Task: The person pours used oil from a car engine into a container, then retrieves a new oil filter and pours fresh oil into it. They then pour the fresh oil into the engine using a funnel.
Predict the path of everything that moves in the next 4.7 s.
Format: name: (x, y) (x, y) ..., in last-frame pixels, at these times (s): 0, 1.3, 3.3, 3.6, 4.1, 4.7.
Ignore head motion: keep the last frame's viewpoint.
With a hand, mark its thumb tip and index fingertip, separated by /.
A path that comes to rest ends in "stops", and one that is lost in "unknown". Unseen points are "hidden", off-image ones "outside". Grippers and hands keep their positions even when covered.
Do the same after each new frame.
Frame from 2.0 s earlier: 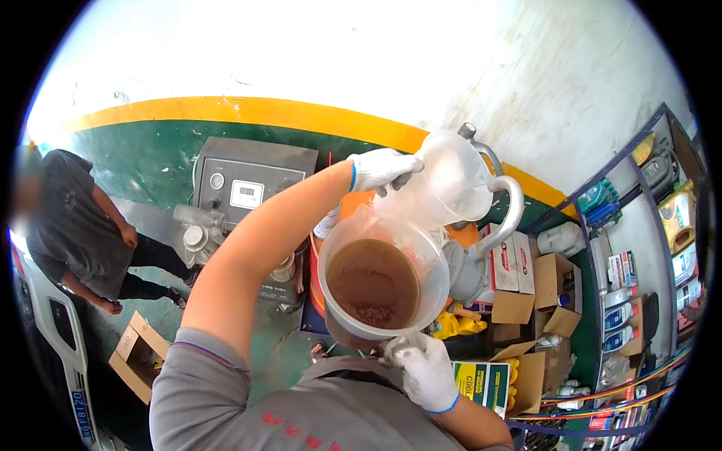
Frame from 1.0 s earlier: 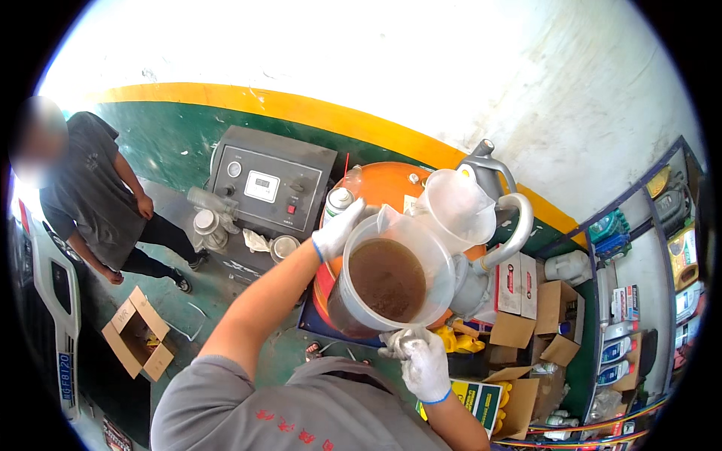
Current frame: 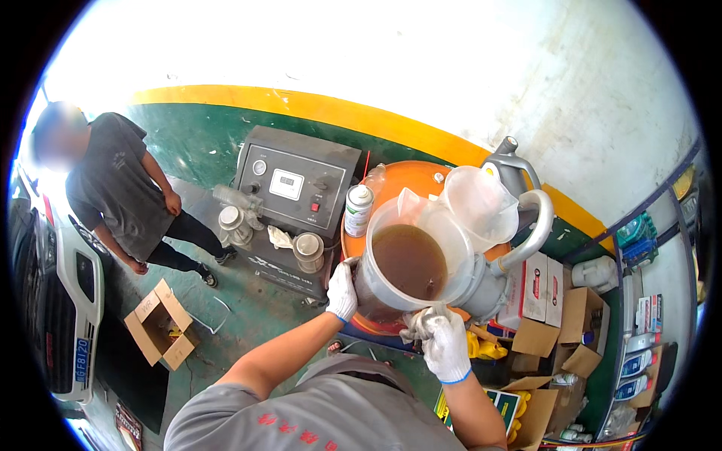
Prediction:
large clear measuring jug of oil: (413, 259) (400, 265) stops
clear cut plastic bottle funnel: (373, 180) (373, 180) (148, 419) (134, 446) hidden hidden
left hand: (343, 265)/(356, 261) (316, 265)/(315, 258) (159, 416)/(136, 395) (144, 448)/(124, 439) outside outside
right hand: (429, 324)/(424, 328) (399, 359)/(401, 350) (166, 433)/(131, 404) (141, 436)/(128, 422) outside unknown

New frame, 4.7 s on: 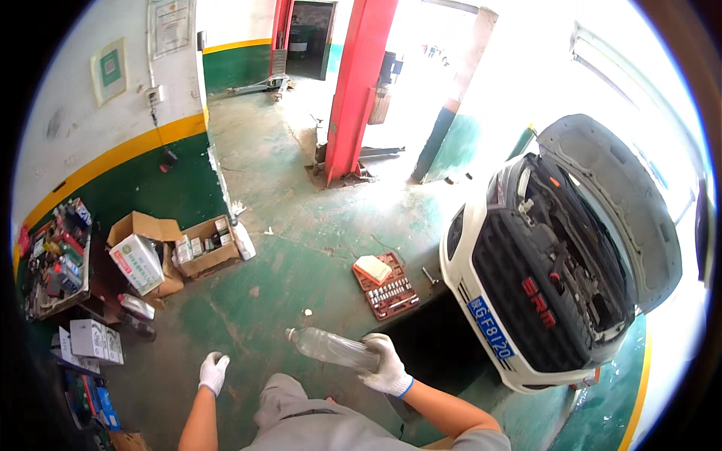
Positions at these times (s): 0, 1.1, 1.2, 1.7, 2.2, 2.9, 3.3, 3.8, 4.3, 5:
clear cut plastic bottle funnel: (334, 348) (355, 153) (358, 149) (393, 157) (417, 189) (461, 213) (471, 221) (466, 214) (499, 235) (533, 289)
left hand: (226, 359)/(221, 356) (332, 151)/(335, 153) (334, 151)/(337, 153) (370, 142)/(370, 151) (351, 177)/(344, 179) (369, 164)/(364, 166) (409, 173)/(404, 174) (471, 174)/(472, 180) (502, 175)/(506, 179) (567, 253)/(568, 257)
right hand: (358, 371)/(368, 344) (372, 175)/(376, 170) (374, 168)/(377, 164) (406, 161)/(409, 161) (425, 187)/(426, 190) (462, 193)/(460, 194) (469, 191)/(468, 196) (459, 189)/(459, 196) (496, 211)/(497, 218) (541, 278)/(539, 291)

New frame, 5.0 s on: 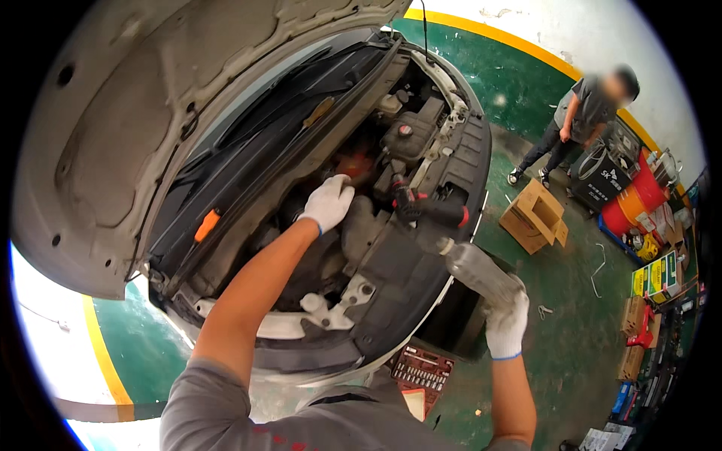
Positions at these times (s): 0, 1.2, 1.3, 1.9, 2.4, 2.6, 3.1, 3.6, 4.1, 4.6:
clear cut plastic bottle funnel: (479, 273) (535, 296) (534, 291) (539, 279) (539, 282) (535, 274) (432, 145) (370, 128) (372, 132) (371, 136)
black oil filler cap: hidden hidden hidden hidden hidden hidden (340, 183) (233, 276) (219, 288) (231, 204)
left hand: (349, 189)/(345, 179) (369, 156)/(358, 157) (357, 159)/(350, 162) (368, 155)/(360, 152) (371, 151)/(361, 147) (369, 134)/(358, 137) (323, 178)/(335, 173) (211, 281)/(221, 264) (215, 300)/(207, 278) (247, 211)/(228, 196)
right hand: (522, 292)/(512, 276) (549, 310)/(539, 306) (546, 308)/(536, 304) (555, 300)/(544, 293) (557, 304)/(546, 296) (551, 293)/(543, 291) (469, 151)/(467, 147) (377, 115)/(392, 105) (375, 127)/(385, 106) (374, 122)/(386, 103)

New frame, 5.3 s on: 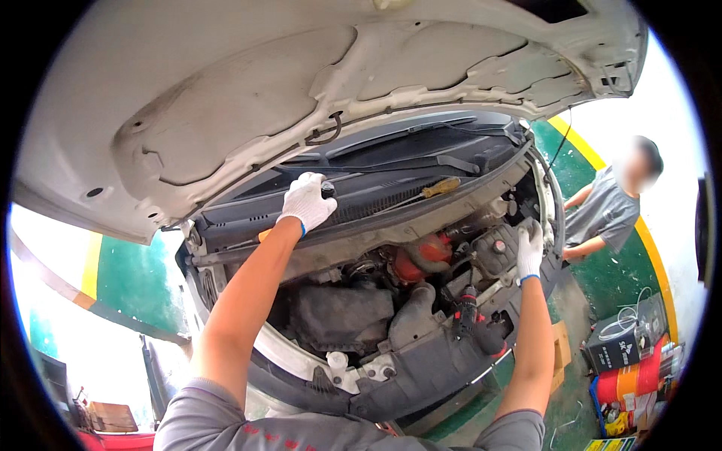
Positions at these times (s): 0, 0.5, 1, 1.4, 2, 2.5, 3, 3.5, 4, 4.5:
left hand: (329, 200)/(320, 180) (317, 308)/(308, 306) (292, 420)/(292, 416) outside outside outside (566, 417)/(561, 411) (521, 411)/(513, 409) (596, 369)/(592, 366) (569, 385)/(567, 381)
right hand: (523, 228)/(534, 221) (495, 429)/(496, 429) outside outside outside outside outside outside (633, 411)/(633, 409) unknown

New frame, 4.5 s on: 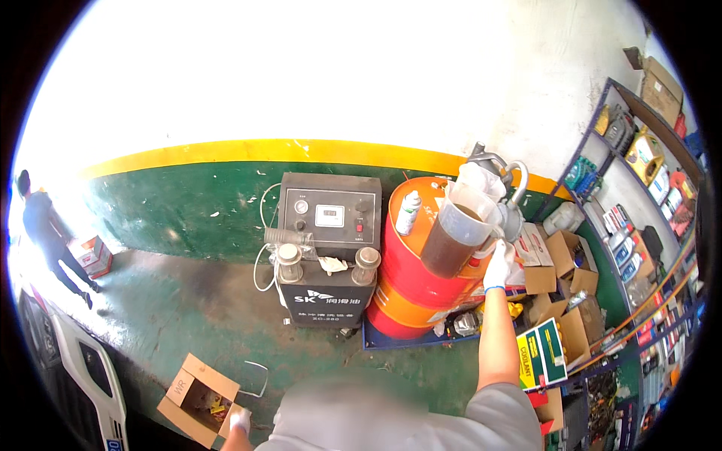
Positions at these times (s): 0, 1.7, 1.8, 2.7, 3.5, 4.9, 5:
large clear measuring jug of oil: (459, 233) (367, 277) (318, 296) (99, 344) (66, 313) hidden hidden
left hand: (256, 414)/(250, 410) outside outside outside unknown
right hand: (503, 245)/(504, 241) (449, 238)/(446, 240) (400, 259)/(389, 257) (86, 306)/(96, 313) (54, 296)/(61, 285) unknown

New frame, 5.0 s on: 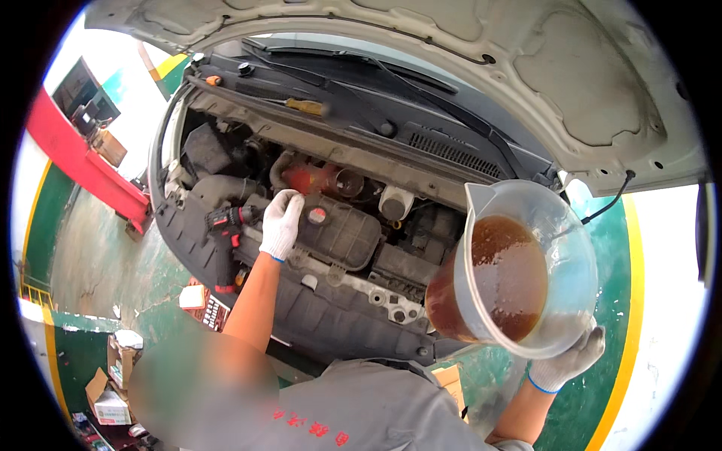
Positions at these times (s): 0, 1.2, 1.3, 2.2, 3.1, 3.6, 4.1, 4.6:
large clear measuring jug of oil: (511, 271) (480, 254) (481, 255) (443, 221) (433, 220) (431, 219) (442, 222) (439, 220)
clear cut plastic bottle funnel: (343, 182) (362, 198) (359, 195) (354, 190) (368, 190) (362, 187) (365, 187) (370, 189)
left hand: (299, 198)/(301, 199) (337, 204)/(359, 187) (334, 202)/(350, 185) (333, 200)/(349, 183) (340, 203)/(362, 183) (335, 201)/(358, 180) (337, 201)/(359, 176) (343, 203)/(364, 184)
right hand: (600, 328)/(576, 322) (584, 297)/(548, 284) (583, 296)/(549, 284) (547, 255)/(516, 251) (539, 222)/(518, 244) (531, 218)/(515, 221) (539, 218)/(533, 223) (536, 209)/(533, 217)

